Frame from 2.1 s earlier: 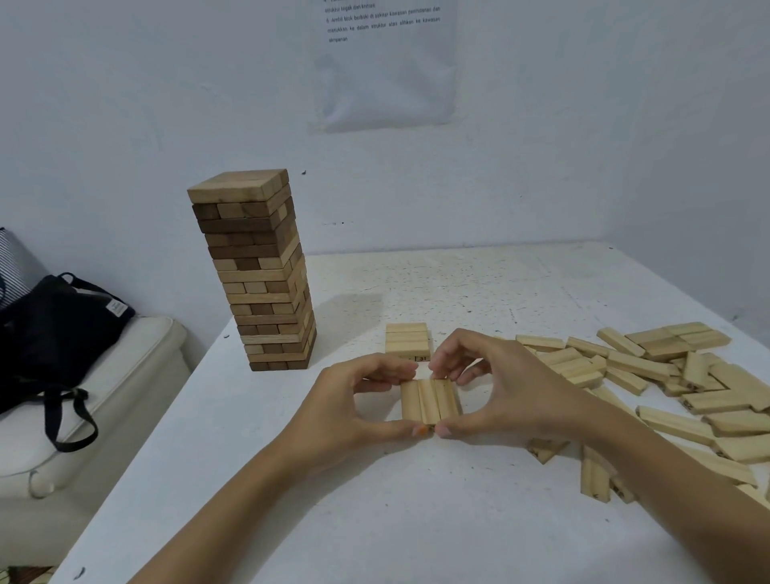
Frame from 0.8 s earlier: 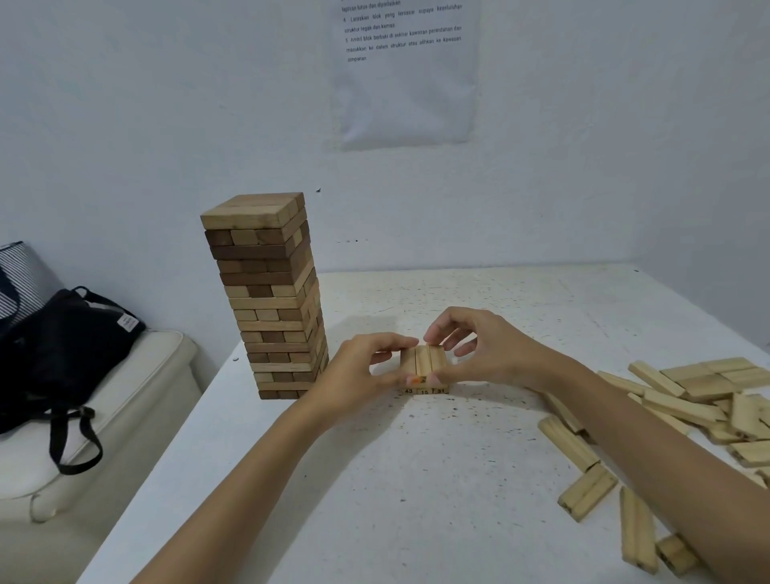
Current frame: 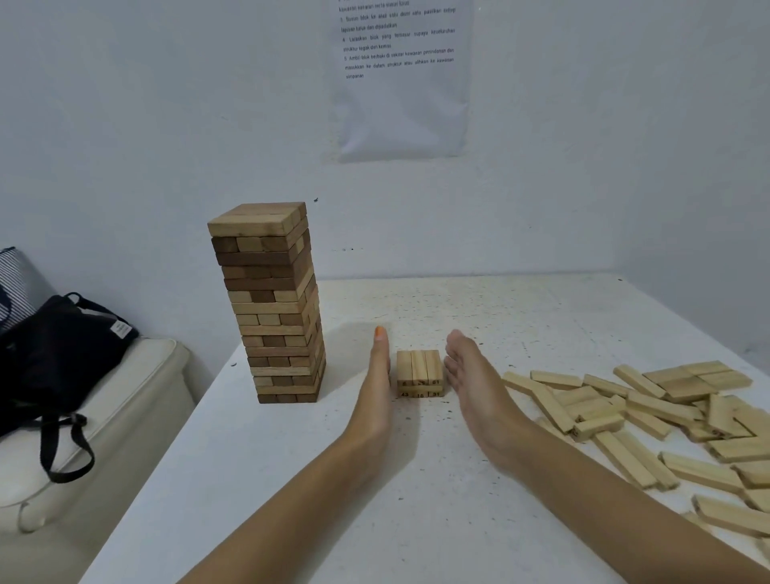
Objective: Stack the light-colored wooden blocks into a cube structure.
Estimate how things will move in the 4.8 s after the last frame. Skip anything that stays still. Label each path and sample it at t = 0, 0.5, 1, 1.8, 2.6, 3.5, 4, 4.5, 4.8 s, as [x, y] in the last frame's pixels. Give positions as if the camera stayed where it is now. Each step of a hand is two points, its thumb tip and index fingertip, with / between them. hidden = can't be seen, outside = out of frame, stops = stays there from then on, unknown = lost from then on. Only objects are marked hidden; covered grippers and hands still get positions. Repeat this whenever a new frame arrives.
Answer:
light wooden block: [553, 432] [553, 432] [553, 432] [553, 432] [553, 432] [553, 432] [555, 411] [578, 416] [563, 420]
light wooden block: [598, 426] [598, 426] [598, 426] hidden hidden [609, 429] [675, 399] [652, 407] [638, 412]
left hand: [395, 327]/[436, 334] [409, 337]/[442, 336] [397, 335]/[450, 342] [393, 333]/[428, 354] [393, 330]/[414, 334] [558, 441]/[567, 438] [575, 412]/[581, 383] [581, 418]/[597, 391] [566, 421]/[582, 394]
right hand: [453, 335]/[438, 328] [431, 351]/[412, 352] [432, 342]/[426, 318] [421, 392]/[417, 330] [419, 375]/[416, 328] [582, 445]/[573, 427] [674, 391]/[644, 378] [643, 473]/[603, 420] [651, 483]/[629, 417]

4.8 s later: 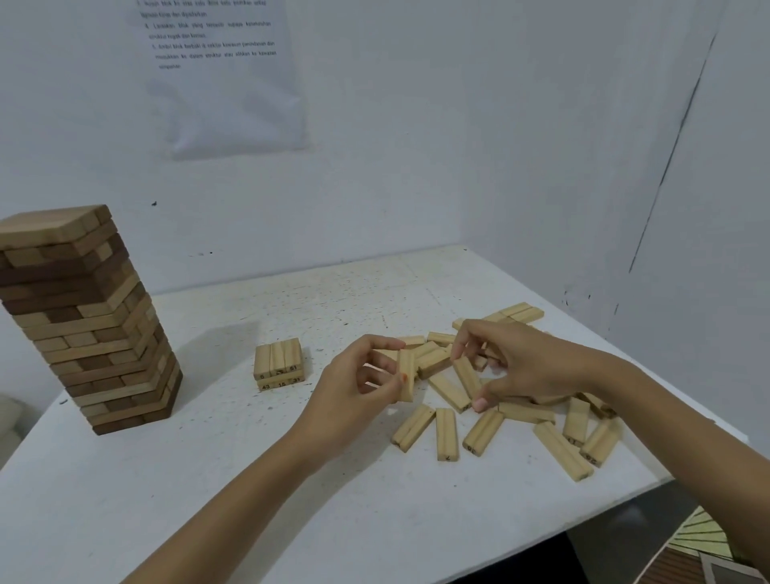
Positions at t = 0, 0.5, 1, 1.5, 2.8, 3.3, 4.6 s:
light wooden block: [405, 374] [347, 410] [288, 429] [291, 431] [314, 433] stops
light wooden block: [469, 379] [394, 384] [304, 413] stops
light wooden block: [443, 353] [426, 363] [390, 380] [358, 394] [302, 406] stops
left hand: [399, 374]/[407, 348] [335, 412]/[351, 383] [280, 429]/[286, 405] [260, 421]/[274, 406] [299, 443]/[283, 395] [304, 446]/[281, 390] [293, 447]/[297, 421]
right hand: [468, 407]/[450, 359] [384, 377]/[384, 353] [289, 414]/[299, 397] [366, 390]/[325, 375] [320, 439]/[281, 380] [320, 431]/[308, 372] [325, 435]/[312, 414]

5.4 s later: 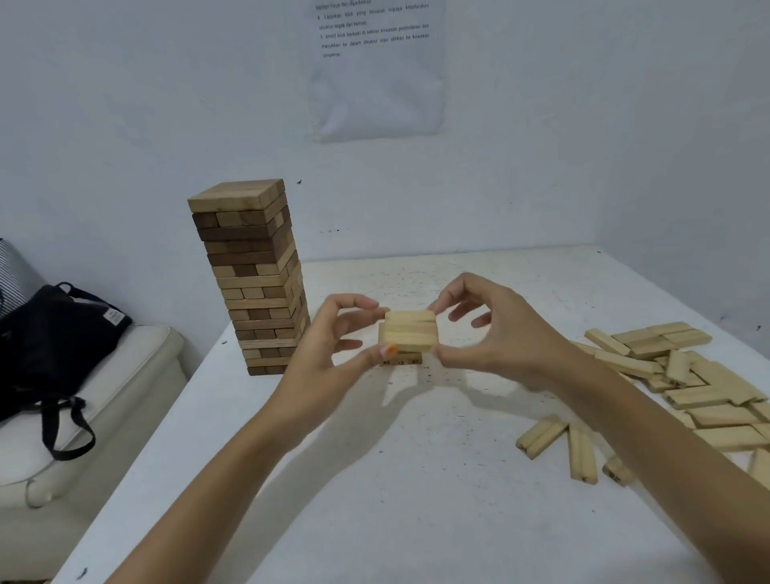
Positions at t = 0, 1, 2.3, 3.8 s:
left hand: [394, 347]/[378, 310] [384, 343]/[379, 313] [369, 299]/[391, 294] [519, 390]/[528, 363]
right hand: [428, 351]/[436, 311] [410, 342]/[416, 314] [418, 304]/[429, 296] [555, 369]/[537, 365]

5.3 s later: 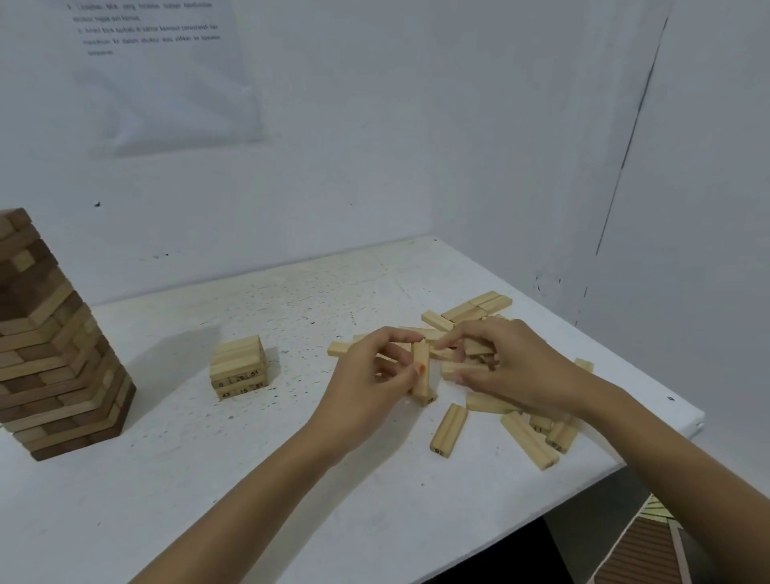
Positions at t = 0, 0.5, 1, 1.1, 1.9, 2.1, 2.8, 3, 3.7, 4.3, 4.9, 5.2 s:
light wooden block: [420, 368] [329, 395] [251, 429] [251, 432] [245, 440] [251, 439] [247, 436] [247, 435] [234, 416] [199, 358] [213, 357] [212, 357]
light wooden block: [464, 372] [353, 380] [283, 426] [279, 427] [277, 430] [274, 430] [264, 430] [264, 428] [251, 410] [216, 352] [228, 352] [227, 351]
light wooden block: [478, 347] [385, 342] [309, 368] [302, 373] [310, 420] [299, 422] [287, 422] [285, 421] [273, 403] [238, 348] [247, 348] [246, 347]
left hand: [420, 362]/[427, 338] [330, 390]/[335, 367] [252, 429]/[260, 402] [252, 432]/[256, 408] [263, 464]/[264, 410] [268, 460]/[268, 406] [269, 455]/[265, 404] [268, 455]/[262, 405] [254, 437]/[250, 392] [215, 372]/[217, 341] [226, 368]/[229, 342] [223, 363]/[229, 342]
right hand: [447, 370]/[432, 348] [340, 362]/[335, 360] [263, 408]/[270, 407] [261, 410]/[267, 409] [301, 400]/[301, 399] [288, 410]/[287, 401] [277, 460]/[264, 406] [271, 460]/[258, 410] [264, 433]/[249, 397] [229, 365]/[216, 342] [236, 364]/[227, 341] [235, 364]/[226, 342]

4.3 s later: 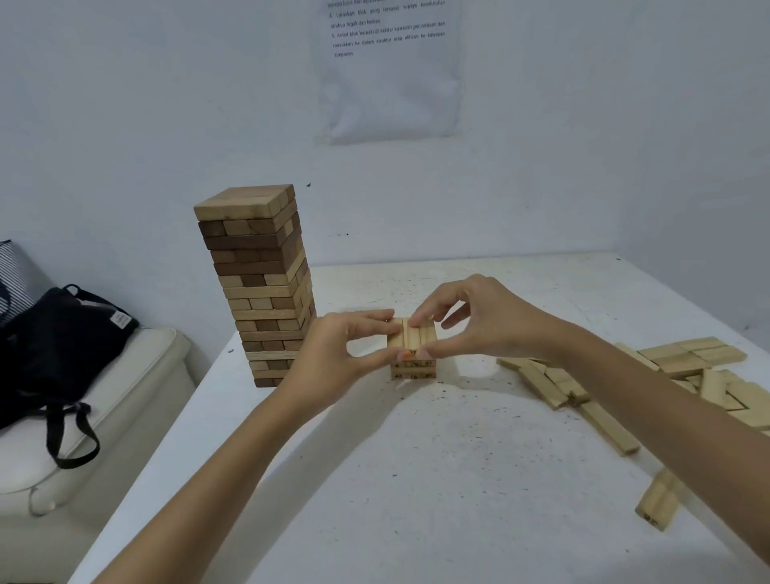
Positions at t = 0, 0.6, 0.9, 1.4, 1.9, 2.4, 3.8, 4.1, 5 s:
light wooden block: [543, 384] [543, 384] [543, 384] [543, 384] [543, 384] [543, 384] [543, 384] [543, 384] [569, 352]
light wooden block: hidden hidden hidden hidden [593, 390] [593, 390] [593, 390] [593, 390] [678, 349]
left hand: [410, 354]/[407, 325] [408, 351]/[411, 327] [406, 346]/[411, 327] [359, 285]/[363, 282] [385, 309]/[426, 312] [389, 307]/[422, 322] [464, 325]/[464, 279] [536, 362]/[548, 336] [573, 353]/[587, 327]
right hand: [417, 350]/[407, 326] [416, 349]/[409, 326] [415, 350]/[408, 326] [459, 290]/[447, 294] [428, 312]/[414, 320] [427, 312]/[421, 314] [493, 297]/[467, 278] [594, 347]/[572, 343] [669, 337]/[633, 328]

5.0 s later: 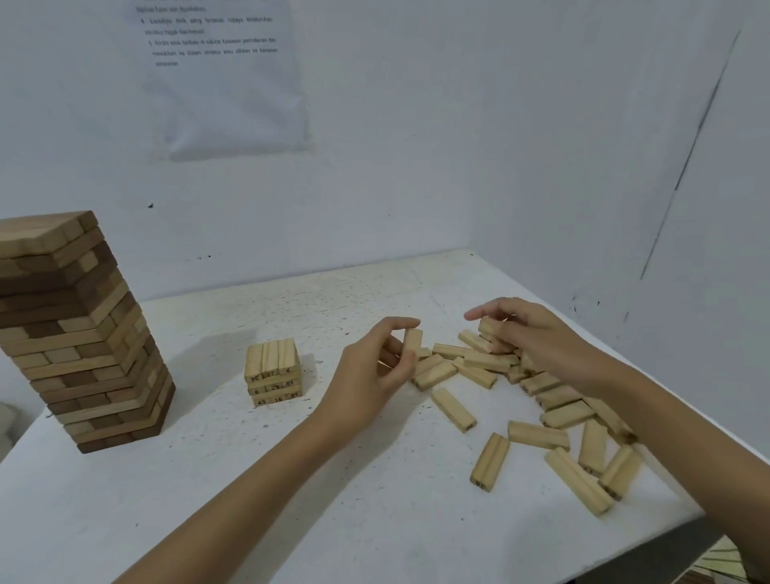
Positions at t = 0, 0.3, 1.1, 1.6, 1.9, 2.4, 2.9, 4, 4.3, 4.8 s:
light wooden block: [411, 349] [438, 357] [349, 412] [305, 445] [307, 448] [309, 450] [330, 458] stops
light wooden block: [487, 361] [487, 362] [372, 414] [332, 438] [333, 437] [329, 440] stops
light wooden block: [498, 330] [507, 347] [394, 379] [358, 400] [364, 410] [347, 433] [322, 425] stops
left hand: [415, 349]/[425, 324] [437, 354]/[446, 328] [352, 409]/[356, 379] [307, 438]/[305, 413] [285, 426]/[296, 409] [298, 434]/[308, 411] [306, 435]/[297, 394] [322, 459]/[301, 398] [322, 460]/[301, 399] [315, 477]/[314, 431]
right hand: [491, 321]/[465, 317] [481, 363]/[468, 343] [353, 399]/[355, 385] [314, 414]/[327, 406] [361, 394]/[334, 402] [345, 406]/[335, 389] [333, 463]/[284, 394] [334, 462]/[320, 390] [334, 459]/[320, 387] [350, 452]/[325, 409]

